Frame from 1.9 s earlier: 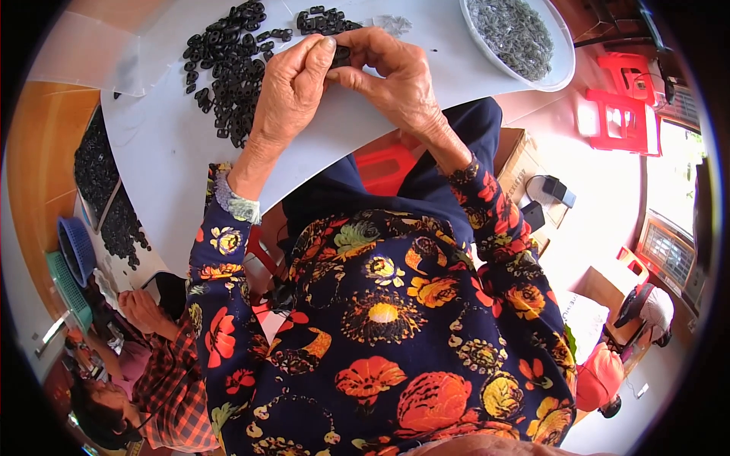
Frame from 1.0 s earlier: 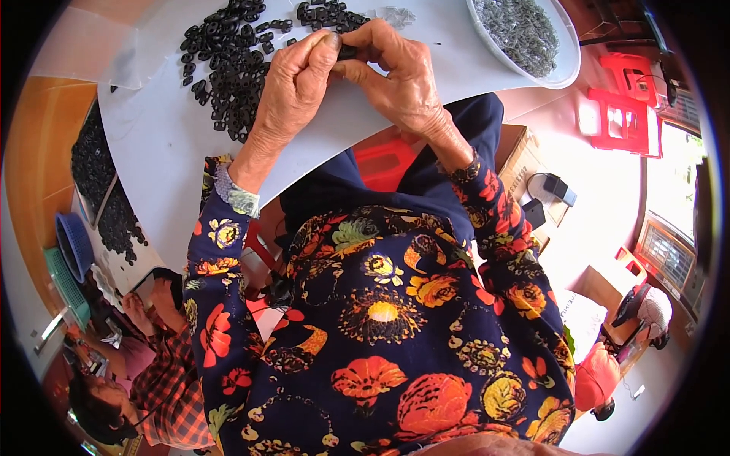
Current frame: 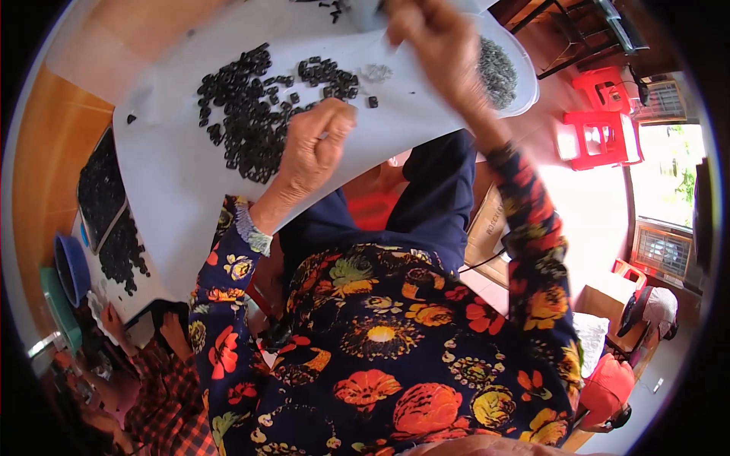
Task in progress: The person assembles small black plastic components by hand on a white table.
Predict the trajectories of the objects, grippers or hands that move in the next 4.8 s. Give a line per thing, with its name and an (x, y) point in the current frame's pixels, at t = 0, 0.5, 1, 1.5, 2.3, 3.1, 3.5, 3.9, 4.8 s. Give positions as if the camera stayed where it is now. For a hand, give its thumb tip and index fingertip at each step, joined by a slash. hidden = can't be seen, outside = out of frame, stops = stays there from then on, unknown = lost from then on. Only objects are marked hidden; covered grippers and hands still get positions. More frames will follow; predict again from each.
black plastic slotted insert: hidden hidden hidden (295, 67) (320, 99) (374, 163) (372, 161) (376, 160) (380, 162)
left hand: (352, 114)/(350, 122) (354, 126)/(349, 152) (371, 127)/(359, 149) (295, 89)/(316, 107) (316, 102)/(323, 101) (363, 163)/(370, 164) (362, 163)/(370, 162) (366, 163)/(372, 162) (370, 167)/(375, 166)
right hand: (389, 15)/(389, 11) (332, 41)/(330, 40) (311, 66)/(307, 60) (311, 77)/(298, 67) (331, 107)/(328, 101) (324, 94)/(319, 89) (322, 92)/(331, 86) (319, 81)/(322, 83) (308, 69)/(315, 71)

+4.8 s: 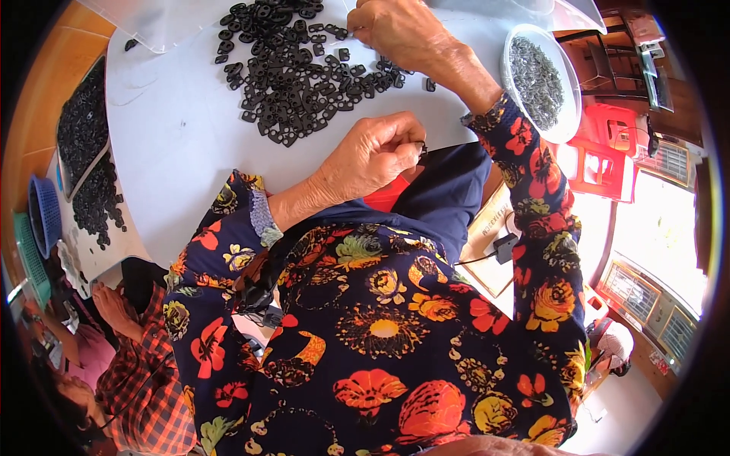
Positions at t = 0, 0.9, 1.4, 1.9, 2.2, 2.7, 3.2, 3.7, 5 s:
black plastic slotted insert: (422, 149) (401, 115) (402, 112) (403, 103) (402, 101) (400, 100) (399, 97) (399, 87) (405, 107)
small metal spring: hidden (408, 103) (409, 97) (402, 96) (402, 94) (400, 93) (399, 90) (401, 83) (402, 97)
left hand: (410, 151)/(416, 151) (395, 113)/(399, 117) (396, 111)/(400, 110) (398, 107)/(400, 104) (400, 110)/(402, 107) (392, 106)/(396, 103) (392, 103)/(395, 100) (393, 88)/(395, 90) (321, 28)/(324, 15)
right hand: (365, 27)/(372, 31) (418, 102)/(409, 95) (417, 105)/(414, 87) (415, 102)/(408, 94) (411, 96)/(409, 96) (410, 89)/(405, 88) (406, 88)/(402, 87) (407, 91)/(402, 85) (410, 105)/(399, 97)

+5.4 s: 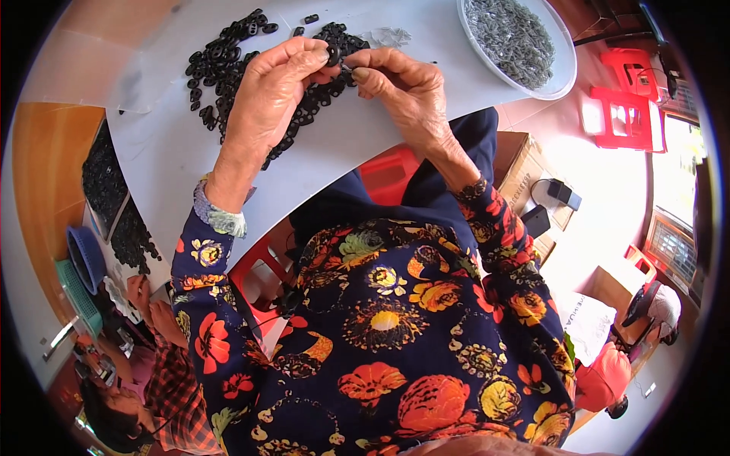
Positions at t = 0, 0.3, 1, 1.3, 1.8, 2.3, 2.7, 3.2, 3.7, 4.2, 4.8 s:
black plastic slotted insert: (349, 74) (351, 72) (351, 73) (353, 68) (357, 64) (363, 57) (363, 57) (356, 62) (357, 63) (350, 65) hidden
black plastic oval housing: (332, 55) (337, 56) (340, 63) (336, 61) (345, 54) (357, 49) (358, 51) (352, 56) (351, 58) (347, 59) (350, 70)
left hand: (314, 49)/(329, 49) (326, 54)/(333, 52) (333, 62)/(336, 45) (328, 57)/(331, 53) (342, 49)/(341, 46) (351, 43)/(350, 40) (347, 44)/(348, 60) (348, 49)/(344, 66) (344, 53)/(341, 65) (337, 58)/(331, 74) (341, 63)/(332, 74)
right hand: (357, 75)/(348, 65) (361, 71)/(355, 57) (360, 71)/(352, 59) (361, 68)/(356, 57) (364, 68)/(361, 55) (368, 63)/(370, 51) (372, 59)/(371, 48) (363, 69)/(364, 46) (363, 68)/(364, 47) (359, 71)/(356, 48) (343, 92)/(349, 55)

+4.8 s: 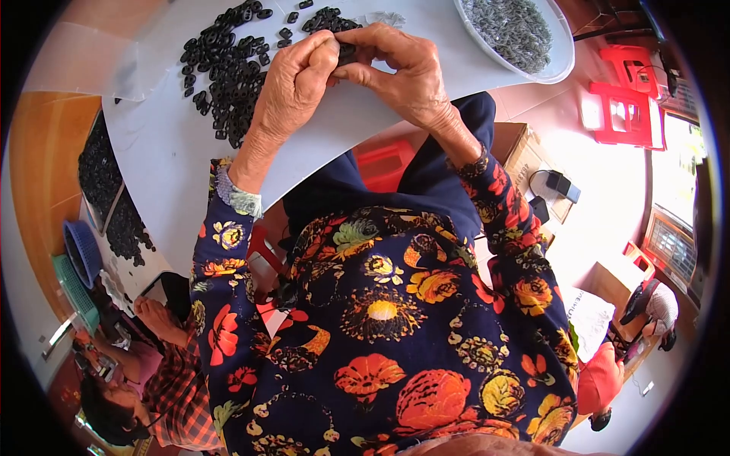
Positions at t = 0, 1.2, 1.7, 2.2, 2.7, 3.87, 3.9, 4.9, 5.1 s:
black plastic oval housing: (346, 54) (353, 62) (348, 60) (350, 52) outside hidden hidden hidden hidden
left hand: (337, 46)/(327, 58) (338, 55)/(339, 56) (339, 49)/(335, 59) (339, 44)/(337, 43) (351, 71)/(349, 86) (362, 71)/(360, 92) (359, 72)/(359, 93) unknown
right hand: (338, 75)/(344, 39) (339, 77)/(348, 52) (340, 77)/(345, 50) (339, 71)/(346, 47) outside outside outside (388, 1)/outside outside

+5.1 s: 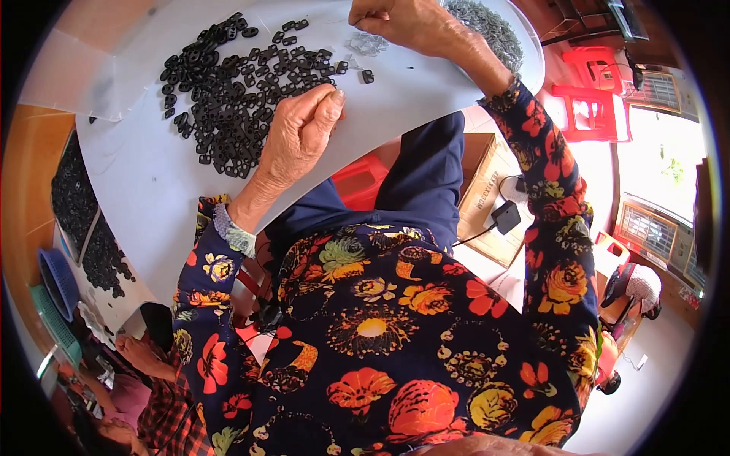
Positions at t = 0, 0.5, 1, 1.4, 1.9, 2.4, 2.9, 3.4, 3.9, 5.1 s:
black plastic slotted insert: hidden hidden hidden hidden (290, 12) (338, 63) (341, 66) stops
small metal spring: hidden hidden (334, 58) (340, 86) (336, 68) (344, 54) (342, 58) (340, 64) (339, 63) (334, 62)
left hand: (344, 97)/(333, 115) (348, 93)/(342, 115) (345, 94)/(339, 110) (273, 12)/(277, 2) (289, 22)/(286, 27) (330, 62)/(336, 63) (333, 69)/(340, 66) (339, 75)/(341, 71) (337, 78)/(340, 73) (332, 77)/(335, 69)
right hand: (367, 18)/(365, 17) (343, 41)/(343, 39) (348, 66)/(343, 55) (351, 89)/(347, 79) (343, 75)/(342, 64) (355, 55)/(350, 44) (352, 58)/(347, 47) (348, 62)/(342, 60) stops

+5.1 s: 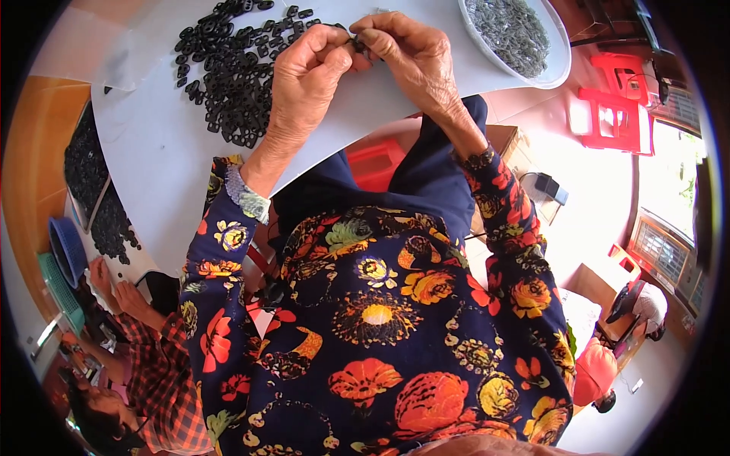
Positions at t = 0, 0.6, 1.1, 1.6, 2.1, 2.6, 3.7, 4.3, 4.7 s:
black plastic slotted insert: (357, 44) (359, 36) (373, 36) (360, 39) (376, 28) (372, 27) (369, 31) (374, 27) (375, 26)
black plastic oval housing: hidden hidden hidden hidden (344, 23) (361, 25) (352, 20) (371, 19) (374, 17)
left hand: (351, 52)/(355, 44) (351, 42)/(354, 37) (264, 6)/(267, 1) (267, 3)/outside (336, 31)/outside (352, 33)/(352, 19) (342, 10)/outside (374, 4)/outside (376, 14)/(360, 32)
right hand: (364, 35)/(359, 32) (366, 41)/(364, 36) (374, 42)/(377, 39) (369, 47)/(372, 40) (383, 31)/(379, 27) (379, 26)/(375, 21) (375, 35)/(371, 21) (378, 31)/(379, 14) (384, 26)/(384, 9)

